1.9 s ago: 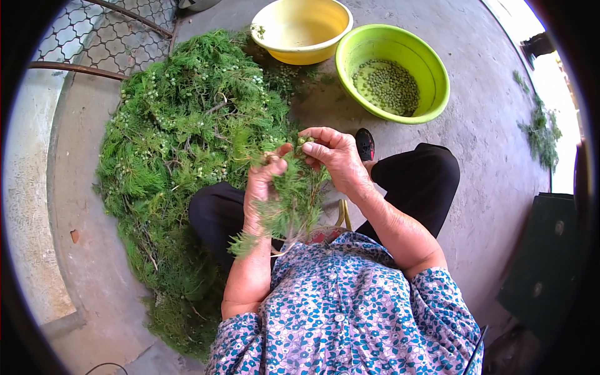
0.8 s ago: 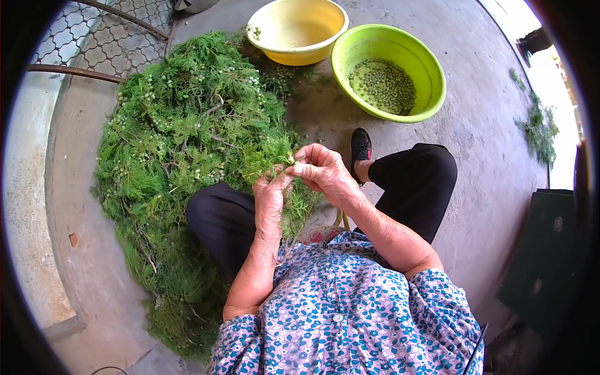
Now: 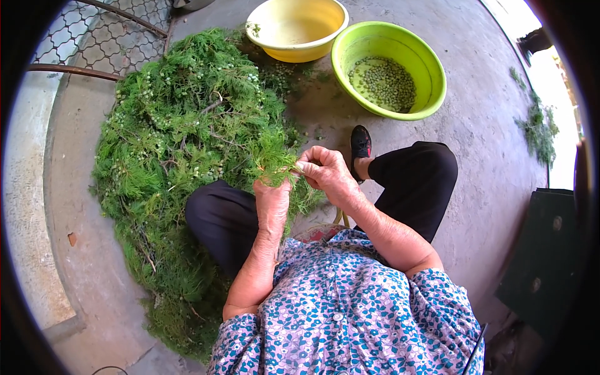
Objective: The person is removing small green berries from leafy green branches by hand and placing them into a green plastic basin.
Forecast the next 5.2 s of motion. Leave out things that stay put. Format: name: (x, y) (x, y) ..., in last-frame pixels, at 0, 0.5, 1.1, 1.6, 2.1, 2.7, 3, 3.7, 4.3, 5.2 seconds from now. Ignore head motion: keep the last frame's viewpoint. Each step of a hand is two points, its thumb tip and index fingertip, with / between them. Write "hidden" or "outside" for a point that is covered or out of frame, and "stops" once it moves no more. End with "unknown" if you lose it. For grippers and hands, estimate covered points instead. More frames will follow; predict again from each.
leafy green cypress branch: (283, 172) (287, 175) (290, 184) (274, 169) (291, 155) (276, 148) (265, 171) (299, 157) (305, 177) (307, 171)
left hand: (295, 170)/(291, 169) (300, 170)/(300, 172) (282, 164)/(285, 167) (234, 153)/(249, 148) (312, 158)/(309, 149) (301, 160)/(298, 146) (296, 144)/(299, 137) (289, 157)/(295, 159) (301, 173)/(302, 166) (305, 171)/(305, 174)
right hand: (297, 164)/(301, 166) (314, 152)/(306, 152) (351, 118)/(347, 121) (332, 149)/(326, 160) (290, 223)/(289, 196) (316, 198)/(306, 191) (314, 197)/(306, 190) (296, 211)/(297, 186) (306, 158)/(300, 151) (307, 170)/(308, 161)

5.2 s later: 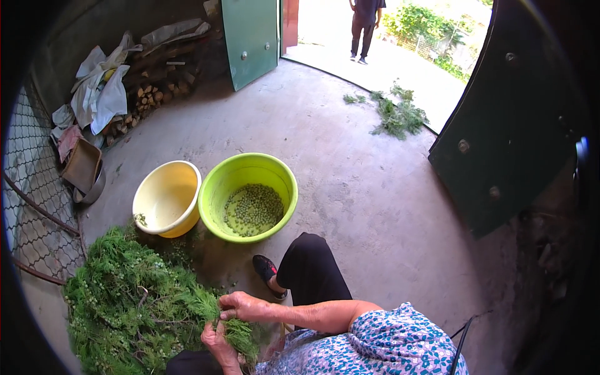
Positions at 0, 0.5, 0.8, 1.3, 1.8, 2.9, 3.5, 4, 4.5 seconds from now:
leafy green cypress branch: (223, 319) (219, 320) (222, 323) (217, 322) (205, 313) (202, 285) (183, 227) (145, 265) (152, 284)
left hand: (220, 319)/(224, 321) (217, 319)/(220, 320) (208, 323)/(213, 322) (205, 319)/(210, 323) (188, 318)/(186, 313) (203, 289)/(204, 290) (171, 295)/(173, 291) (124, 285)/(129, 283) (139, 281)/(139, 280)
right hand: (222, 318)/(220, 312) (221, 308)/(219, 301) (239, 293)/(239, 291) (247, 217)/(245, 212) (240, 349)/(232, 333) (223, 321)/(223, 320) (204, 288)/(202, 289) (188, 289)/(181, 288) (203, 264)/(200, 261)

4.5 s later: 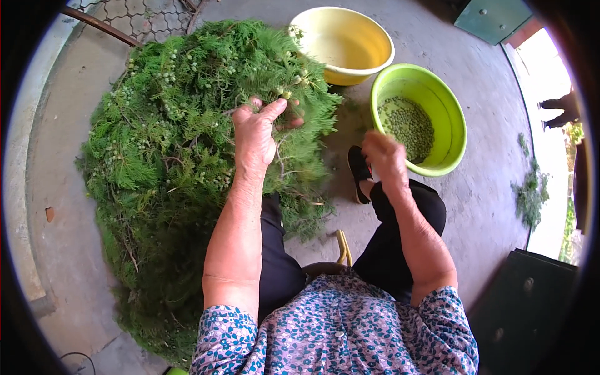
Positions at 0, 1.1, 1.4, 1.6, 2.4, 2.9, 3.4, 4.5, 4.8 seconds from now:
leafy green cypress branch: (295, 117) (313, 112) (314, 113) (312, 115) (316, 101) (305, 111) (304, 111) (304, 95) (309, 100)
left hand: (280, 101)/(278, 99) (316, 104)/(316, 103) (314, 106)/(317, 103) (317, 106)/(318, 103) (306, 106)/(310, 111) (300, 94)/(299, 96) (305, 102)/(303, 99) (308, 97)/(299, 83) (312, 95)/(298, 81)
right hand: (364, 145)/(363, 139) (316, 103)/(318, 100) (313, 106)/(318, 98) (314, 101)/(316, 98) (322, 93)/(321, 94) (316, 101)/(319, 96) (314, 100)/(316, 96) (324, 91)/(317, 100) (350, 84)/(348, 81)

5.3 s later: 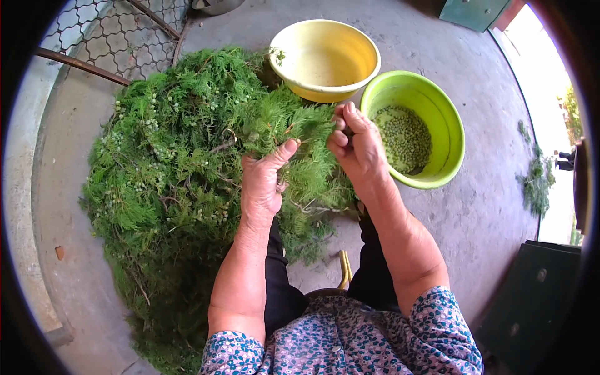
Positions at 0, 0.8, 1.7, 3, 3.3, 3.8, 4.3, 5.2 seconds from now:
leafy green cypress branch: (295, 145) (303, 166) (303, 171) (313, 177) (311, 178) (315, 181) (310, 180) (298, 163)
left hand: (295, 141)/(284, 130) (283, 156)/(287, 145) (293, 161)/(295, 151) (298, 163)/(296, 154) (298, 162)/(292, 154) (301, 166)/(298, 158) (304, 160)/(289, 165) (287, 145)/(285, 155)
right hand: (344, 106)/(335, 113) (317, 139)/(317, 134) (311, 148)/(309, 144) (338, 114)/(331, 115) (332, 123)/(329, 125) (337, 116)/(333, 122) (315, 155)/(310, 142) (311, 144)/(309, 146)

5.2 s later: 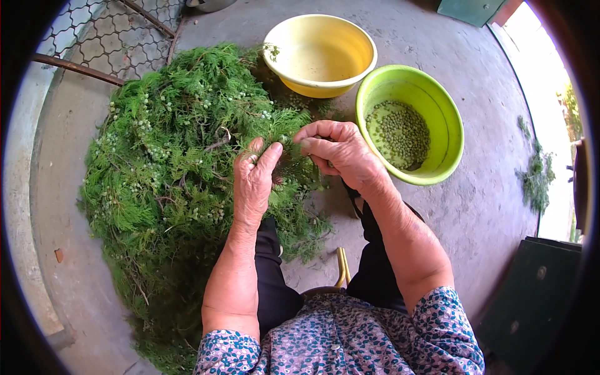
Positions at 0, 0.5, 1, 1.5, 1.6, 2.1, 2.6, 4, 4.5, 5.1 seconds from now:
leafy green cypress branch: (289, 161) (293, 162) (293, 163) (295, 164) (297, 164) (281, 152) (282, 151) (302, 126) (300, 168) (292, 149)
left hand: (277, 144)/(276, 154) (286, 152)/(283, 162) (276, 140)/(279, 149) (288, 146)/(281, 163) (290, 148)/(283, 164) (232, 138)/(244, 133) (230, 139)/(238, 128) (301, 151)/(296, 144) (302, 155)/(295, 160) (249, 127)/(252, 134)
right hand: (301, 142)/(299, 145) (292, 144)/(293, 147) (303, 140)/(299, 136) (295, 143)/(296, 145) (302, 137)/(303, 146) (437, 107)/(428, 106) (361, 111)/(358, 102) (307, 141)/(305, 127) (306, 141)/(301, 144) (406, 100)/(393, 98)

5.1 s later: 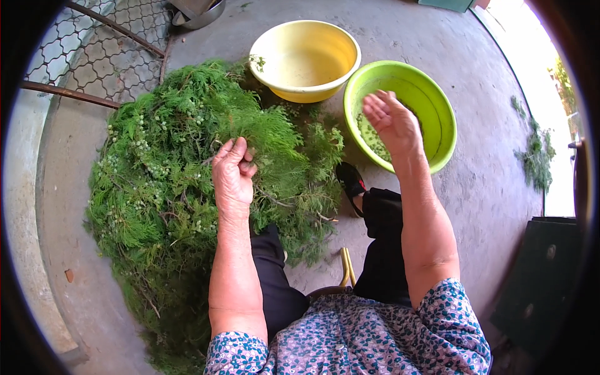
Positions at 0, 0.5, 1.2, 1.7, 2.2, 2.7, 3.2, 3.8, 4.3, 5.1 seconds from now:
leafy green cypress branch: (279, 155) (270, 150) (260, 134) (264, 130) (275, 102) (303, 133) (544, 117) hidden hidden hidden
left hand: (237, 138)/(240, 144) (197, 141)/(201, 146) (190, 146)/(193, 144) (244, 147)/(237, 142) (243, 145)/(240, 137) (221, 145)/(219, 139) (230, 142)/(231, 137) (216, 155)/(220, 151) (179, 200)/(178, 198) (185, 199)/(184, 196)
right hand: (388, 94)/(375, 94) (346, 122)/(342, 126) (319, 167)/(313, 156) (326, 139)/(325, 115) (353, 117)/(350, 96) (345, 141)/(344, 132) (545, 163)/(542, 163) (395, 117)/(389, 114) (334, 141)/(328, 139) (303, 145)/(297, 145)

